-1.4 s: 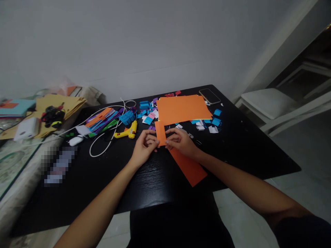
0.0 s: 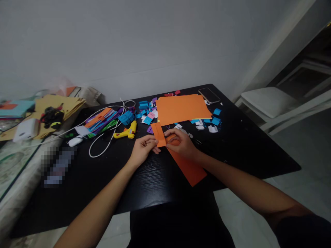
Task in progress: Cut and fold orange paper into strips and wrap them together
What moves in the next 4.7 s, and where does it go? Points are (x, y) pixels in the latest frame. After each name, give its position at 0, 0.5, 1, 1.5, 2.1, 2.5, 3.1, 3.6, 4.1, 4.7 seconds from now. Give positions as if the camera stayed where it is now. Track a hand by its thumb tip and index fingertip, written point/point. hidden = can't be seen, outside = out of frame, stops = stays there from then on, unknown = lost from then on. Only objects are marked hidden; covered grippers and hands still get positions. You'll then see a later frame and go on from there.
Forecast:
narrow orange paper strip: (159, 136) (158, 135) (156, 135) (163, 141) (164, 141) (164, 142) (163, 142) (164, 144) (162, 136) (164, 141)
left hand: (160, 141)/(159, 141) (161, 141)/(158, 141) (163, 143)/(157, 142) (162, 148)/(167, 142) (160, 146)/(167, 139) (159, 146)/(168, 140) (158, 145)/(164, 139) (160, 144)/(162, 142) (160, 143)/(161, 140) (159, 143)/(162, 143)

